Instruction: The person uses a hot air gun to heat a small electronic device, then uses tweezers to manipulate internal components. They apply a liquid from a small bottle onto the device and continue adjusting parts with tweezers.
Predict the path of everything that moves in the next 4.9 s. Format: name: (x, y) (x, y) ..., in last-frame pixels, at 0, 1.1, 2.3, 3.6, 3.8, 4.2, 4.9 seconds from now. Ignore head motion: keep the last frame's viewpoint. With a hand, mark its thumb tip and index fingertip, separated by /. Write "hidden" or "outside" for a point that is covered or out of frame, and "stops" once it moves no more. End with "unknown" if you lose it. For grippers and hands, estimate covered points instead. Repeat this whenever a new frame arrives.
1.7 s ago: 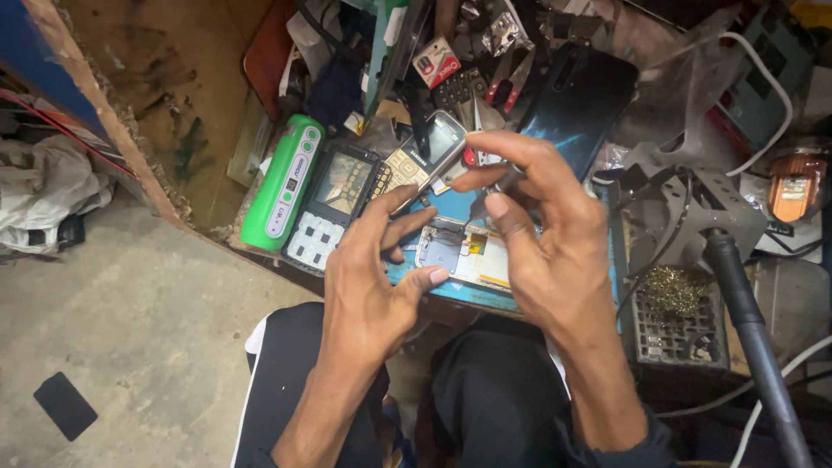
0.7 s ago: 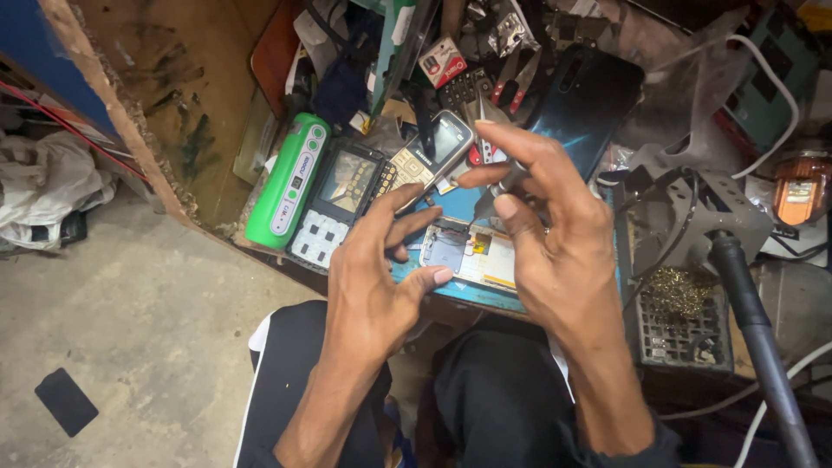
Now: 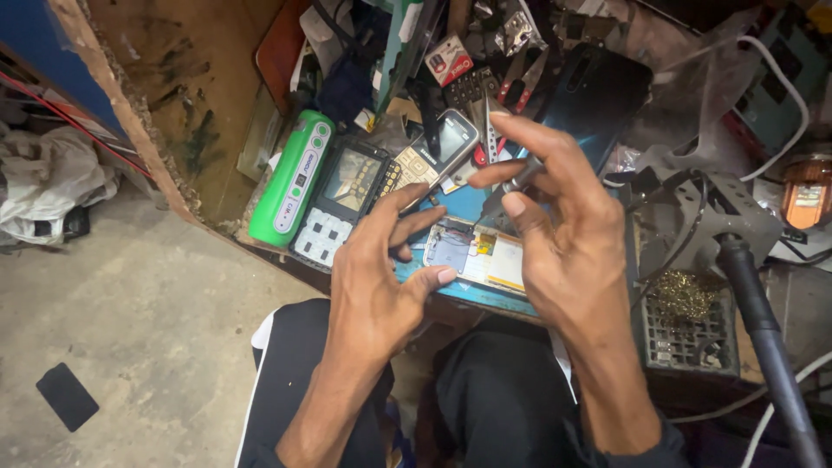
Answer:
right hand: (501, 199)/(498, 128) (516, 200)/(523, 113) (500, 190)/(538, 138) (494, 172)/(509, 128) (495, 180)/(499, 126) (488, 177)/(530, 108) (497, 200)/(499, 134)

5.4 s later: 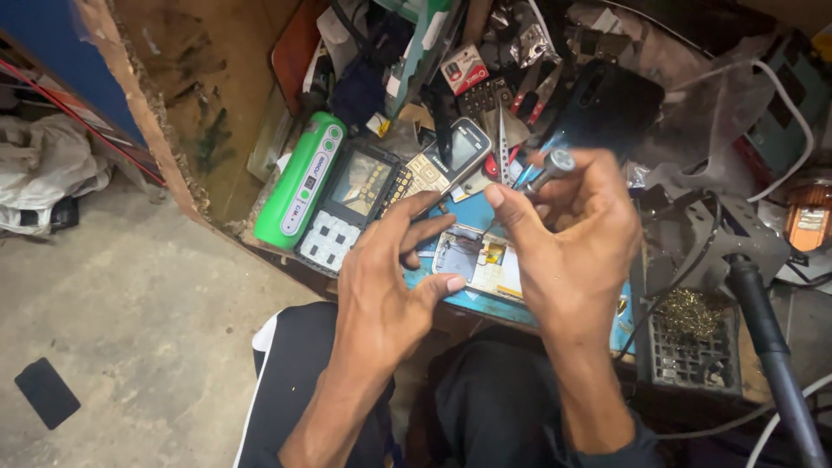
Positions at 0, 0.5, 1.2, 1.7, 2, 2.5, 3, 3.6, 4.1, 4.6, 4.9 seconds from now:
right hand: (495, 188)/(536, 174) (503, 205)/(503, 194) (493, 199)/(500, 181) (488, 197)/(490, 185) (495, 202)/(486, 178) (495, 202)/(496, 180) (496, 193)/(507, 187) (499, 188)/(509, 193) (521, 204)/(547, 152) (517, 204)/(536, 134) (495, 194)/(530, 139)

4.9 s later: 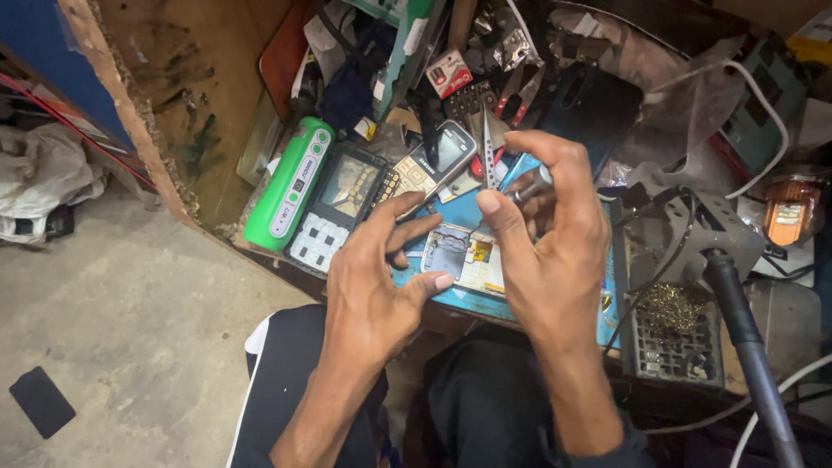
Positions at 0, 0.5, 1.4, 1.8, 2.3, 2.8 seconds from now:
grey precision screwdriver: (515, 196) (509, 197) (514, 204) (521, 208) (516, 198) (552, 218)
right hand: (479, 195)/(510, 142) (483, 193)/(503, 139) (492, 204)/(506, 134) (506, 201)/(533, 131) (497, 202)/(534, 148) (550, 220)/(581, 150)

